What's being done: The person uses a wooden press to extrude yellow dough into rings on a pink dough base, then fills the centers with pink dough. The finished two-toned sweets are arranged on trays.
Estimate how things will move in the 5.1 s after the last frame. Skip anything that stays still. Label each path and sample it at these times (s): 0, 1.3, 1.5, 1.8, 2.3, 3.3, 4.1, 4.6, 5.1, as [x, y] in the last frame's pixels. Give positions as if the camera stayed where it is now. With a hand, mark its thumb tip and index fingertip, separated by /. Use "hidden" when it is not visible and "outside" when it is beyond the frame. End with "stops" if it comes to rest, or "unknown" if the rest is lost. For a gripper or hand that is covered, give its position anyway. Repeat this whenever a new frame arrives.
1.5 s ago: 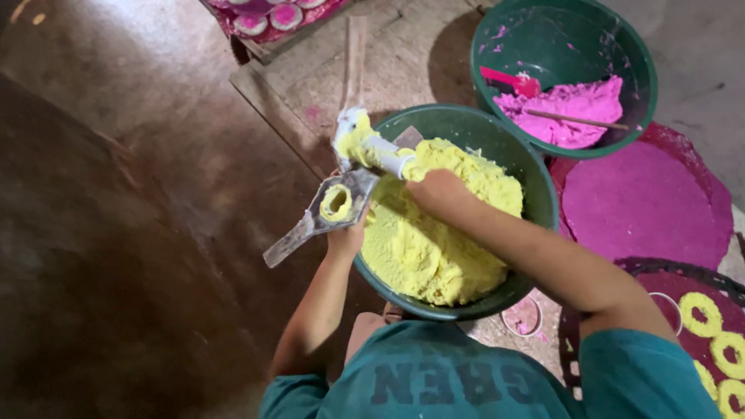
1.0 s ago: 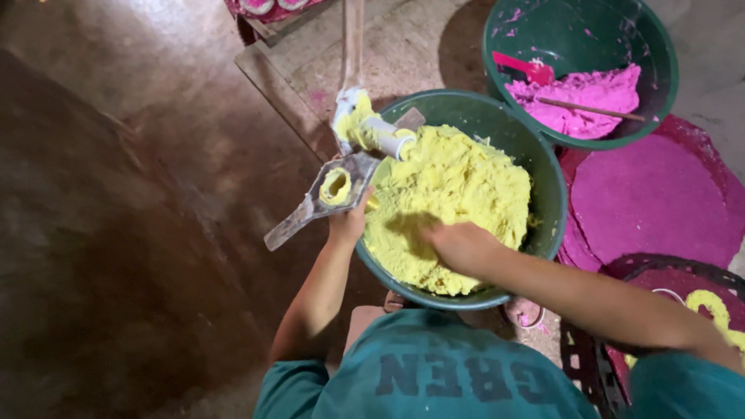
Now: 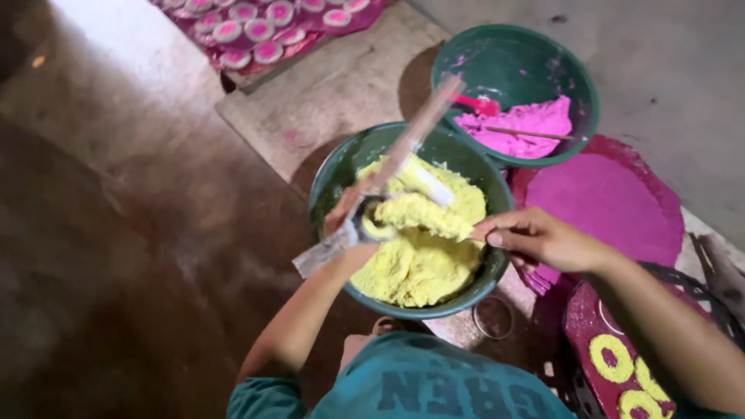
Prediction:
wooden press with yellow dough: [378, 198] [413, 168] [419, 176] [439, 213] [434, 211] [374, 128] outside outside outside
wooden stick with yellow dough: [466, 233] [453, 225] [469, 242] [542, 264] [558, 270] [403, 239] [449, 279] stops
round black woven tray: [646, 349] [646, 349] [646, 349] [646, 349] [646, 349] [646, 349] [646, 349] [646, 349] [693, 418]
magenta sheet with dough rings: [634, 355] [634, 355] [634, 355] [634, 355] [634, 355] [634, 355] [634, 355] [634, 355] [659, 401]
left hand: [395, 210]/[373, 171] [425, 206]/[424, 163] [425, 196]/[417, 147] [431, 225]/[444, 188] [432, 239]/[447, 188] [379, 177]/[380, 169] outside outside [592, 343]/[593, 323]
right hand: [493, 239]/[475, 237] [465, 247]/[462, 226] [491, 264]/[477, 254] [475, 253]/[468, 239] [477, 255]/[476, 243] [444, 267]/[432, 231] outside outside outside

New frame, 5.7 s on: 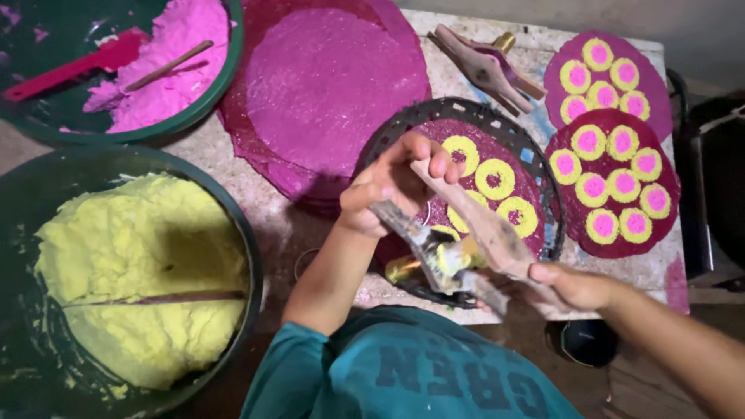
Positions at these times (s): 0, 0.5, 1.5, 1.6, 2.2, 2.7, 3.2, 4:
wooden press with yellow dough: [460, 250] [447, 205] [423, 195] [425, 199] [567, 174] [428, 48] [293, 76] [293, 76]
wooden press with pink dough: [483, 66] [483, 66] [483, 66] [483, 66] [483, 66] [483, 66] [499, 54] [439, 160]
thin white ring mold: [417, 212] hidden hidden hidden [409, 210] [341, 202] [322, 245] hidden
left hand: [383, 193]/[424, 154] [361, 139]/[376, 135] [340, 117]/[354, 122] [343, 129]/[356, 132] [414, 239]/[386, 177] [364, 225]/[311, 186] [340, 261]/[292, 225] [379, 89]/[399, 81]
right hand: [531, 266]/[492, 276] [508, 219]/[494, 233] [460, 218]/[452, 227] [461, 222]/[460, 243] [618, 224]/[558, 203] [422, 114]/[420, 115] [434, 45]/[463, 8] [497, 167]/[479, 202]

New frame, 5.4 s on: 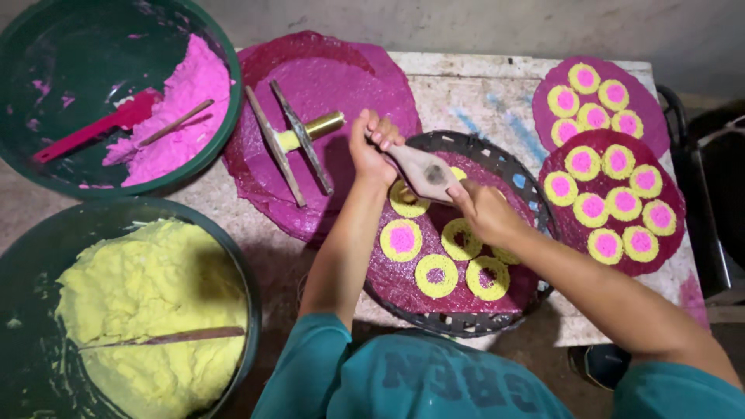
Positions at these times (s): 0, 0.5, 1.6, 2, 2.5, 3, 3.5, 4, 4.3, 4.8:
wooden press with pink dough: [427, 175] [458, 159] [493, 152] [510, 130] [485, 324] outside outside outside outside outside
wooden stick with pink dough: [176, 122] [176, 122] [176, 122] [176, 122] [176, 122] [176, 122] [176, 122] [121, 127] [108, 92] [93, 126]
left hand: [366, 112]/[372, 131] [400, 91]/[402, 113] [435, 130]/[441, 152] [453, 157]/[432, 132] [546, 353]/[553, 356] outside [22, 358]/[64, 345] outside outside outside
right hand: [454, 185]/[461, 196] [490, 173]/[486, 201] [524, 170]/[523, 191] [536, 157]/[528, 178] [550, 351]/[563, 294] outside [21, 235]/outside [100, 129]/[112, 118] [73, 77]/[89, 79] [77, 134]/[79, 128]

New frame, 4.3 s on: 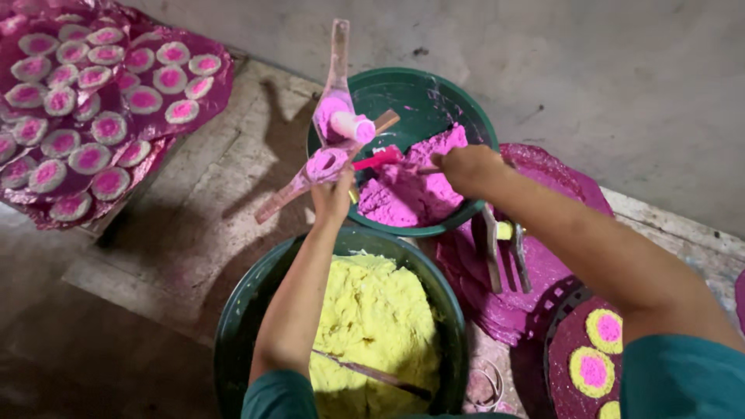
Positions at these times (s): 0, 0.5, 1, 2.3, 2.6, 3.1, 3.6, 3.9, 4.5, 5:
wooden press with pink dough: [334, 142] [327, 142] [338, 149] [432, 229] [435, 241] [458, 306] [457, 308] [452, 304] [450, 294] [417, 232]
wooden stick with pink dough: [426, 170] [396, 187] [473, 216] [510, 269] [496, 288] [605, 340] [592, 340] [488, 312] [592, 356] [454, 284]
left hand: [347, 168]/[348, 166] [345, 166]/[346, 161] [357, 172]/[344, 161] [445, 264]/[439, 225] [451, 255]/[416, 208] [469, 335]/[460, 291] [455, 330]/[460, 286] [446, 322]/[441, 268] [446, 310]/[439, 261] [414, 248]/[393, 210]
right hand: [444, 165]/[443, 166] [410, 198]/[407, 193] [500, 231]/[483, 221] [542, 330]/[534, 292] [533, 347]/[515, 309] [540, 379]/[518, 349] [518, 372]/[503, 348] [563, 380]/[530, 340] [512, 360]/[501, 334] [479, 329]/[469, 283]

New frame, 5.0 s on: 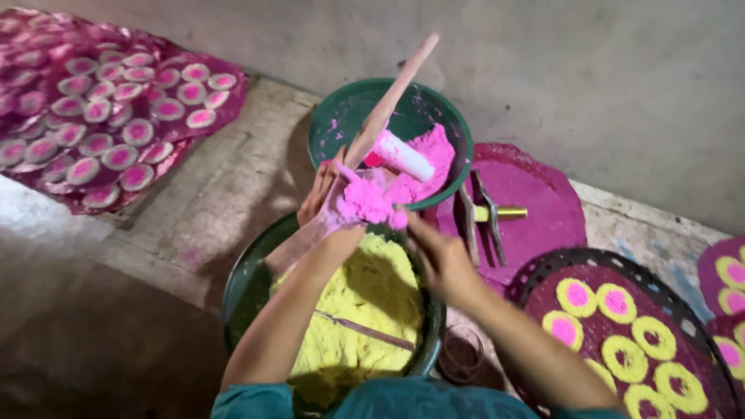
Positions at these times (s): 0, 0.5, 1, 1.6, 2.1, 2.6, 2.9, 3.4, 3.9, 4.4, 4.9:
wooden press with pink dough: [367, 175] [355, 160] [406, 160] [502, 377] [617, 414] outside outside [682, 417] [614, 344] [603, 339] [667, 404]
wooden stick with pink dough: [407, 233] [408, 221] [406, 214] [404, 206] stops
round black woven tray: [617, 343] [617, 343] [617, 343] [617, 343] [617, 343] [658, 382] [626, 375] [590, 360] stops
magenta sheet with dough rings: [619, 353] [619, 353] [619, 353] [619, 353] [619, 353] [654, 382] [619, 376] [593, 361] stops
left hand: [365, 189]/[347, 156] [361, 176]/[340, 139] [405, 211]/[413, 208] [484, 374]/[491, 344] outside/[612, 392] [531, 385]/[511, 343] [515, 332]/[510, 298] [634, 323]/[686, 316] [546, 270]/[560, 272] [550, 263]/[566, 273] [599, 309]/[615, 315]
right hand: [414, 248]/[404, 210] [416, 234]/[409, 211] [443, 161]/[430, 131] outside/[555, 415] outside outside outside outside [657, 378]/[636, 411] [639, 378]/[617, 398] outside

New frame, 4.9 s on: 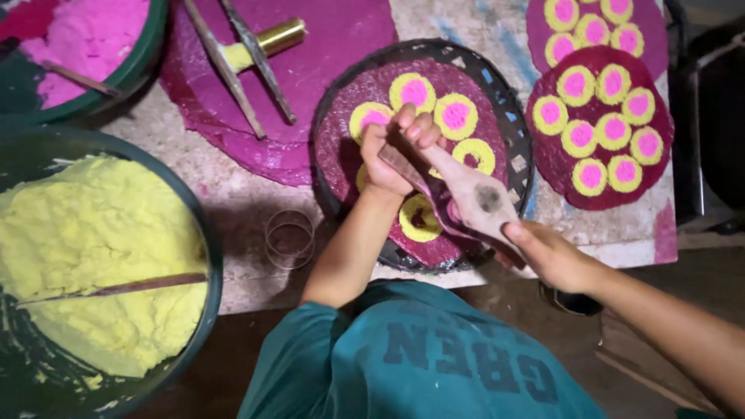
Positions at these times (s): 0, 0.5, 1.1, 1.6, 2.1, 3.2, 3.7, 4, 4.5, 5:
wooden press with pink dough: [468, 200] [459, 191] [459, 162] [491, 177] [522, 185] [527, 136] [515, 6] [488, 10] [492, 26] [492, 26]
left hand: [384, 125]/[403, 127] [383, 111]/[403, 115] [388, 76]/[401, 89] [423, 100]/[438, 100] [467, 101]/[477, 110] [478, 45]/[490, 62] [334, 136]/[344, 121] [333, 179]/[328, 156] [360, 184]/[348, 161] [377, 169]/[377, 135]
right hand: [512, 228]/[496, 252] [497, 219]/[481, 231] [494, 188]/[489, 215] [539, 208]/[507, 233] [558, 212]/[546, 243] [556, 159]/[543, 180] [544, 42]/[552, 55] [511, 44]/[526, 39] [517, 147]/[526, 137] [518, 146]/[520, 145]

